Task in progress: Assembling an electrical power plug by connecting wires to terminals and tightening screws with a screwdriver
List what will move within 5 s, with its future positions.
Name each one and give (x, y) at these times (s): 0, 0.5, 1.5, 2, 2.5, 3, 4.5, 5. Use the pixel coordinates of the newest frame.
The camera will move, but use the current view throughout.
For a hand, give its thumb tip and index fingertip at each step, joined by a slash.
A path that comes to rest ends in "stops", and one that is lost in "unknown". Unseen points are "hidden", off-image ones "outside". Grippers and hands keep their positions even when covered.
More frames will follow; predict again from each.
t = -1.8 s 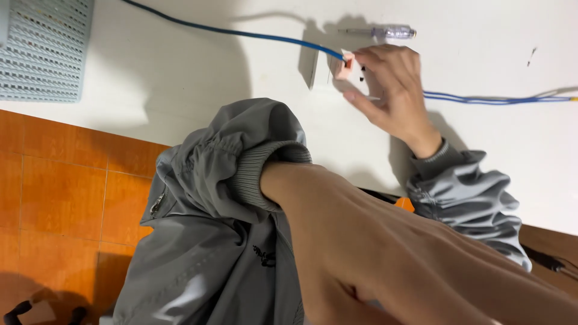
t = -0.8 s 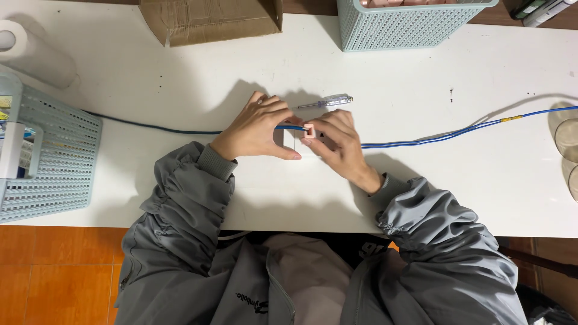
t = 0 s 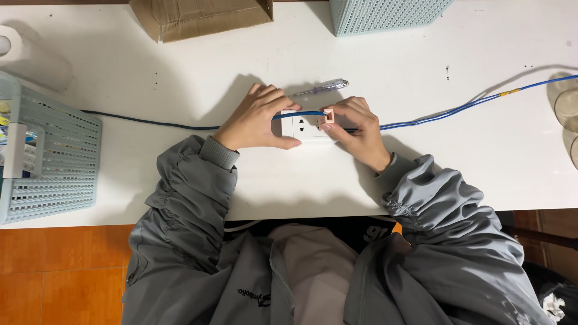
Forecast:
pink two-pin plug on blue cord: (328, 116) (326, 115) (327, 124) (327, 124) (327, 124) (327, 124) (333, 117) (294, 77)
left hand: (299, 147)/(294, 112) (301, 146)/(296, 112) (307, 146)/(301, 114) (306, 149)/(301, 115) (305, 150)/(301, 115) (306, 149)/(302, 114) (311, 153)/(305, 108) (261, 81)/(265, 81)
right hand: (322, 125)/(325, 111) (323, 125)/(324, 108) (312, 141)/(313, 110) (314, 149)/(314, 114) (315, 150)/(315, 114) (315, 150)/(315, 115) (323, 126)/(325, 109) (315, 149)/(315, 110)

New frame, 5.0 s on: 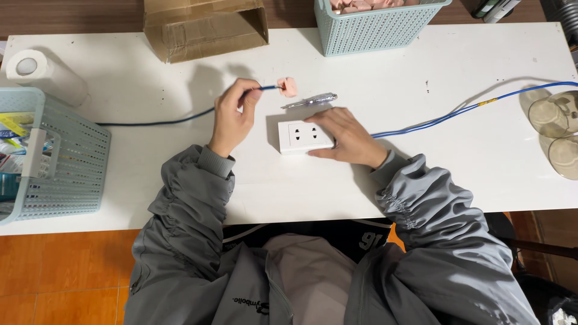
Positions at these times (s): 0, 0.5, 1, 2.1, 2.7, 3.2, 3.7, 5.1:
white socket box with blue wires: (305, 136) (342, 65) stops
pink two-pin plug on blue cord: (287, 87) (280, 80) (281, 81) (299, 99) (304, 110) (289, 114) (293, 116) (298, 129)
clear-handled tester screwdriver: (315, 100) (315, 100) (315, 100) (315, 100) (315, 100) (311, 102) (327, 85) (315, 112)
left hand: (258, 90)/(262, 91) (251, 86)/(253, 85) (253, 88)/(254, 87) (270, 97)/(272, 99) (281, 111)/(281, 110) (292, 123)/(295, 107) (297, 127)/(296, 110) (304, 136)/(296, 126)
right hand: (309, 153)/(307, 117) (339, 84)/(347, 57) (372, 15)/(389, 4) (321, 91)/(304, 79) (299, 113)/(302, 101) (314, 115)/(313, 96) (330, 95)/(336, 84) (308, 118)/(312, 98)

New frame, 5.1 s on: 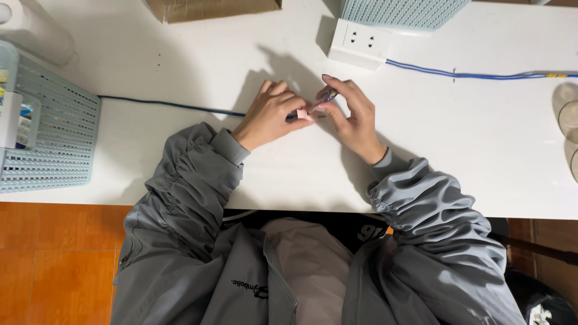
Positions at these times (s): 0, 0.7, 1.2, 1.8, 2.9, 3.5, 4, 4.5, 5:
clear-handled tester screwdriver: (325, 97) (320, 100) (316, 106) (326, 99) hidden (316, 97) (319, 96) stops
right hand: (318, 105)/(324, 82) (314, 103)/(314, 90) (313, 109)/(311, 97) (322, 101)/(321, 87) (316, 99)/(313, 79) (311, 98)/(307, 79) (321, 99)/(322, 94) (315, 105)/(317, 86) (317, 100)/(316, 89)

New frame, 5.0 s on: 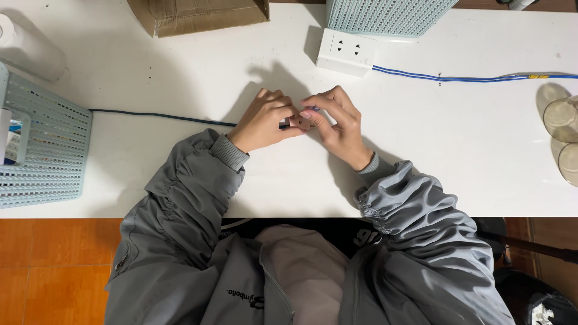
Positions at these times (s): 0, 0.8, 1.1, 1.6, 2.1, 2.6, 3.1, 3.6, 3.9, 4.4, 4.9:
right hand: (305, 111)/(304, 101) (312, 107)/(307, 85) (311, 107)/(310, 83) (309, 107)/(308, 83) (305, 109)/(303, 92) (309, 108)/(302, 94) (306, 109)/(302, 91) stops

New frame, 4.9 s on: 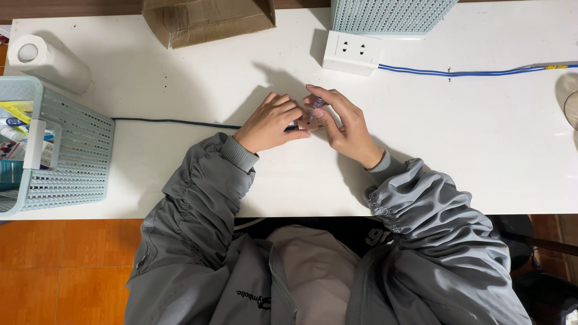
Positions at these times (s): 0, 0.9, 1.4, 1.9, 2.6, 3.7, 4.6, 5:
pink two-pin plug on blue cord: (307, 123) (305, 112) (281, 85) (291, 102) (306, 130) stops
clear-handled tester screwdriver: (318, 104) (358, 99) (340, 129) (336, 112) (334, 126) (352, 95) (329, 102) (327, 104)
pink plug cover: hidden (304, 112) (279, 85) (289, 103) (306, 129) (318, 105) stops
left hand: (310, 136)/(299, 122) (299, 108)/(307, 99) (270, 79)/(281, 68) (286, 96)/(293, 89) (305, 139)/(308, 115) (310, 134)/(306, 124) stops
right hand: (314, 111)/(308, 90) (343, 94)/(344, 79) (314, 130)/(307, 125) (310, 123)/(313, 90) (312, 141)/(314, 123) (341, 103)/(332, 82) (334, 103)/(331, 78) (332, 106)/(326, 83)

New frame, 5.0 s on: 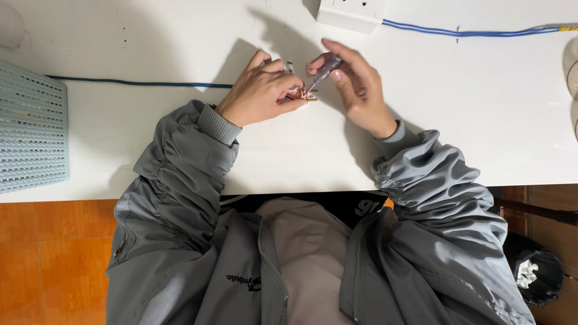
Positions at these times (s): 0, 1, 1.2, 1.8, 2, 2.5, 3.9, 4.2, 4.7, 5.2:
clear-handled tester screwdriver: (326, 70) (328, 70) (369, 37) (343, 70) (335, 84) (328, 92) stops
small pink cord clamp: (292, 93) (294, 93) (292, 77) (269, 62) stops
left hand: (306, 102)/(294, 91) (305, 101)/(299, 87) (294, 88)/(291, 73) (271, 72)/(267, 56) (281, 94)/(279, 79) (289, 104)/(287, 99) (294, 103)/(290, 101) stops
right hand: (332, 71)/(327, 42) (335, 72)/(337, 42) (364, 49)/(370, 13) (320, 69)/(322, 60) (309, 88)/(311, 80) (303, 97)/(308, 91) (307, 95)/(309, 84) stops

